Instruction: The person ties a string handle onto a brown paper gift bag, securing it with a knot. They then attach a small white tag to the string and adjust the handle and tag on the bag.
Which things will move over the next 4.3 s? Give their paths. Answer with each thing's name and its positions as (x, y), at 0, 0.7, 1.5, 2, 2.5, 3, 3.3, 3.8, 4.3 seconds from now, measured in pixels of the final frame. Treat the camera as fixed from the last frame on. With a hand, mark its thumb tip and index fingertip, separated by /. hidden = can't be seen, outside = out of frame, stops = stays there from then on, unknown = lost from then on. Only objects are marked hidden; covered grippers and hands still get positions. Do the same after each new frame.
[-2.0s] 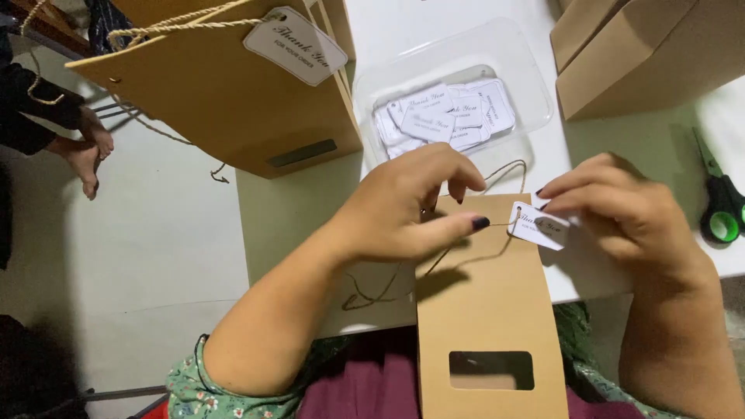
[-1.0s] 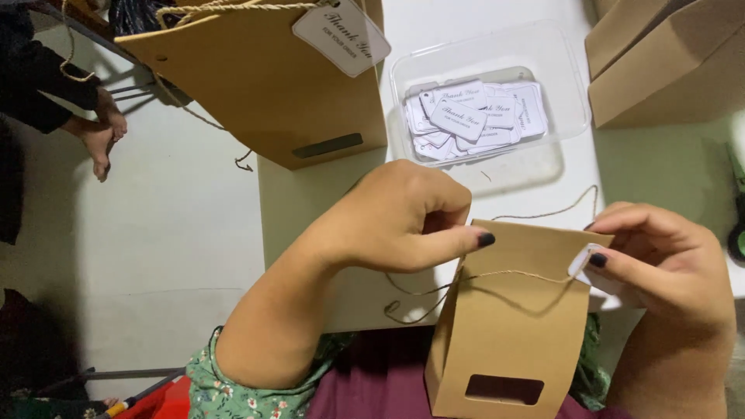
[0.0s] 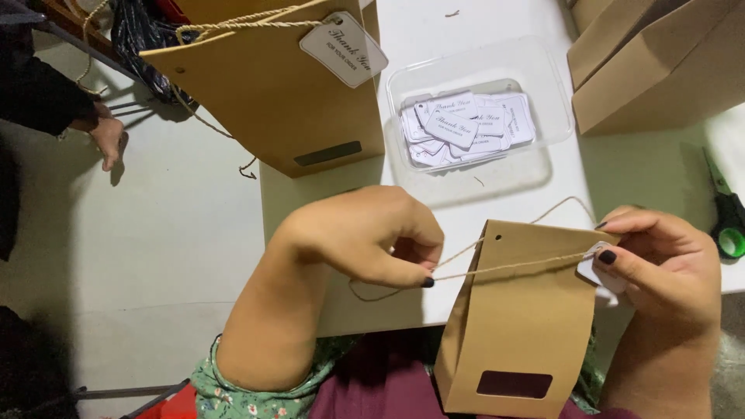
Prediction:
brown paper gift bag with window: (530, 320) (538, 319) (523, 323) (516, 311) (516, 317) (527, 298) (518, 282) (518, 262) (503, 296)
white thank-you tag: (600, 269) (611, 259) (583, 255) (583, 248) (606, 274) (622, 230) (604, 207) (619, 209) (597, 252)
twine string handle: (495, 268) (484, 255) (512, 232) (500, 224) (514, 221) (572, 184) (563, 169) (565, 157) (523, 164)
left hand: (421, 274)/(413, 276) (398, 267)/(396, 269) (457, 235)/(469, 233) (432, 216)/(438, 235) (459, 200)/(435, 219) (486, 208)/(426, 217) (476, 191)/(417, 204) (480, 182)/(434, 204) (488, 204)/(438, 214)
right hand: (603, 255)/(611, 231) (614, 244)/(623, 222) (582, 239)/(585, 217) (587, 236)/(594, 209) (624, 251)/(627, 231) (635, 209)/(651, 172) (619, 239)/(618, 193) (567, 325)/(575, 235) (551, 196)/(535, 163)

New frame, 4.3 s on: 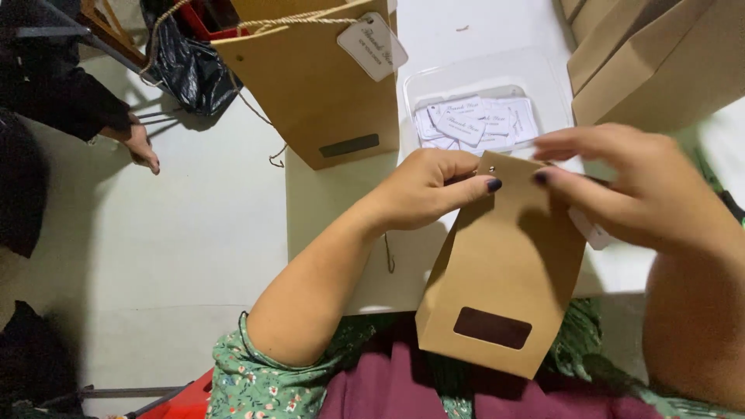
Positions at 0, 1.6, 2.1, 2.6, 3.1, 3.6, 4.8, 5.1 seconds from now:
brown paper gift bag with window: (506, 268) hidden hidden (608, 266) (602, 278) (598, 279) (603, 285) (599, 288)
white thank-you tag: (591, 228) hidden hidden (683, 210) (664, 217) (661, 217) (673, 225) (657, 236)
twine string handle: (524, 149) (531, 174) (526, 177) (521, 159) (512, 163) (509, 160) (499, 208) (517, 179)
left hand: (492, 183)/(448, 192) (438, 190)/(444, 196) (426, 193)/(430, 205) (447, 172)/(442, 179) (451, 160)/(452, 155) (446, 140)/(455, 126) (404, 121)/(400, 125) (457, 161)/(458, 159)

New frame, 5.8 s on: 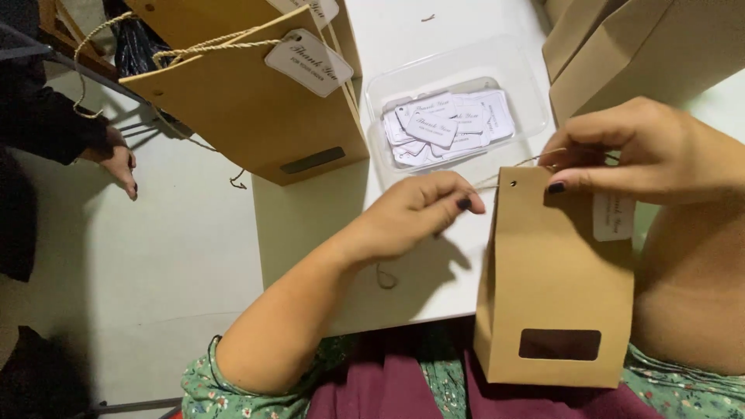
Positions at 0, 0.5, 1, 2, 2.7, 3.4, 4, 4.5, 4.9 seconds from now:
brown paper gift bag with window: (559, 277) (501, 272) (485, 249) (475, 241) (473, 248) (478, 317) (470, 328) (458, 312) (453, 292)
white thank-you tag: (612, 214) (563, 208) (539, 176) (527, 159) (512, 157) (517, 227) (510, 256) (500, 245) (488, 223)
twine string handle: (501, 177) (542, 118) (493, 87) (492, 70) (473, 70) (485, 136) (467, 172) (458, 184) (454, 159)
left hand: (463, 202)/(478, 207) (466, 188)/(464, 206) (444, 158)/(423, 187) (420, 149)/(406, 172) (415, 163)/(399, 177) (435, 251)/(444, 240) (430, 268)/(432, 251) (430, 268)/(434, 244) (420, 246)/(410, 234)
right hand: (561, 189)/(542, 169) (540, 155)/(523, 134) (541, 110)/(525, 104) (530, 112)/(522, 103) (505, 128)/(504, 113) (512, 206)/(508, 197) (503, 248)/(516, 242) (498, 232)/(499, 220) (490, 214)/(487, 201)

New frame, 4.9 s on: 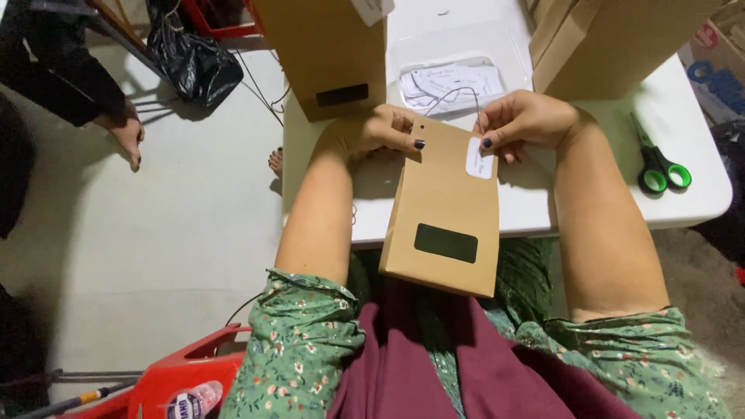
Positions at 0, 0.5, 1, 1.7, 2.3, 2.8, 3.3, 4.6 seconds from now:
brown paper gift bag with window: (447, 207) (454, 210) (460, 221) (517, 240) (549, 218) (515, 234) (474, 249) (324, 70)
white thank-you tag: (480, 158) (486, 155) (493, 168) (578, 179) (621, 173) (567, 184) (531, 204) (373, 50)
twine string handle: (460, 90) (454, 92) (456, 107) (429, 162) (416, 152) (453, 174) (447, 190) (323, 95)
left hand: (428, 148)/(420, 144) (421, 150)/(420, 149) (412, 157)/(411, 168) (408, 164)/(415, 174) (355, 191)/(365, 198) (301, 181)/(302, 170) (431, 225)/(426, 201) (315, 137)/(301, 98)
right hand: (483, 149)/(481, 141) (493, 141)/(481, 136) (512, 174)/(505, 162) (590, 193)/(596, 184) (625, 184)/(631, 176) (577, 194)/(584, 187) (536, 210)/(543, 205) (499, 213)/(502, 193)

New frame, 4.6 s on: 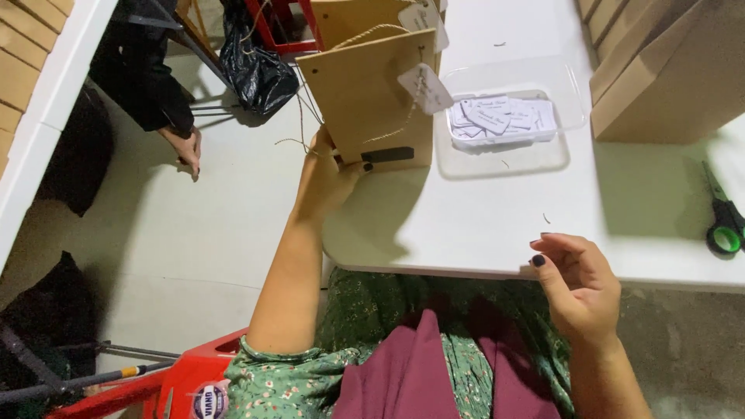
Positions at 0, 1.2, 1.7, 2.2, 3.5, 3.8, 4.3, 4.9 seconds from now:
brown paper gift bag with window: (375, 105) (374, 81) (374, 81) (368, 146) (361, 75) stops
white thank-you tag: (425, 88) (421, 74) (421, 74) (401, 197) (417, 100) (414, 89) (434, 64) (421, 50)
twine string handle: (372, 139) (385, 98) (385, 98) (355, 131) (403, 172) (395, 140) (365, 75) (369, 52)
left hand: (360, 165)/(351, 128) (344, 192)/(350, 197) (371, 259)/(407, 210) (380, 209)/(396, 180) (399, 211)/(398, 196) (419, 161)/(409, 129) (362, 102)/(374, 100) (345, 83)/(354, 84)
right hand: (540, 260)/(545, 240) (726, 100)/(738, 77) (682, 1)/outside (653, 105)/(661, 104) (423, 99)/(430, 59) (461, 109)/(449, 79) (435, 61)/(444, 60) (431, 28)/(443, 41)

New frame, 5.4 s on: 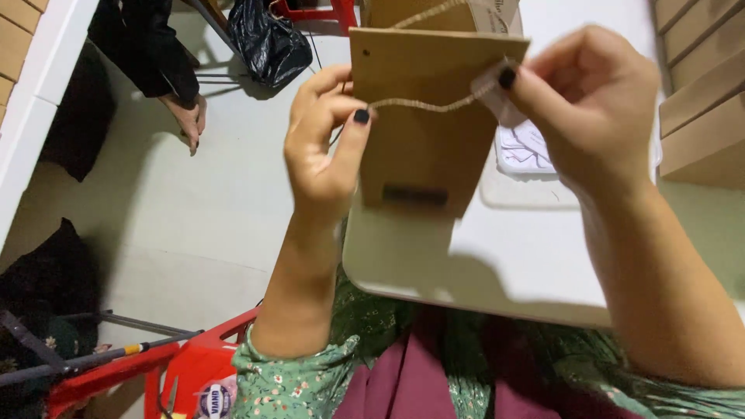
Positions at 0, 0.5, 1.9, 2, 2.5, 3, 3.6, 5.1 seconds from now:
brown paper gift bag with window: (428, 122) (493, 299) (511, 319) (515, 317) (488, 313) (478, 315) (487, 317) (422, 89)
white thank-you tag: (498, 95) (541, 249) (567, 268) (567, 268) (548, 267) (541, 267) (563, 264) (471, 59)
twine string handle: (425, 106) (491, 240) (537, 283) (546, 259) (491, 222) (494, 229) (518, 229) (422, 26)
left hand: (360, 118)/(374, 122) (431, 246)/(437, 253) (517, 280)/(501, 254) (501, 265)/(499, 264) (441, 191)/(435, 205) (420, 223)/(436, 221) (447, 253)/(443, 258) (363, 66)/(371, 61)
right hand: (508, 73)/(532, 82) (554, 243)/(560, 215) (578, 259)/(576, 232) (576, 259)/(575, 232) (556, 261)/(551, 229) (554, 264)/(553, 229) (586, 271)/(588, 245) (543, 266)/(541, 247)

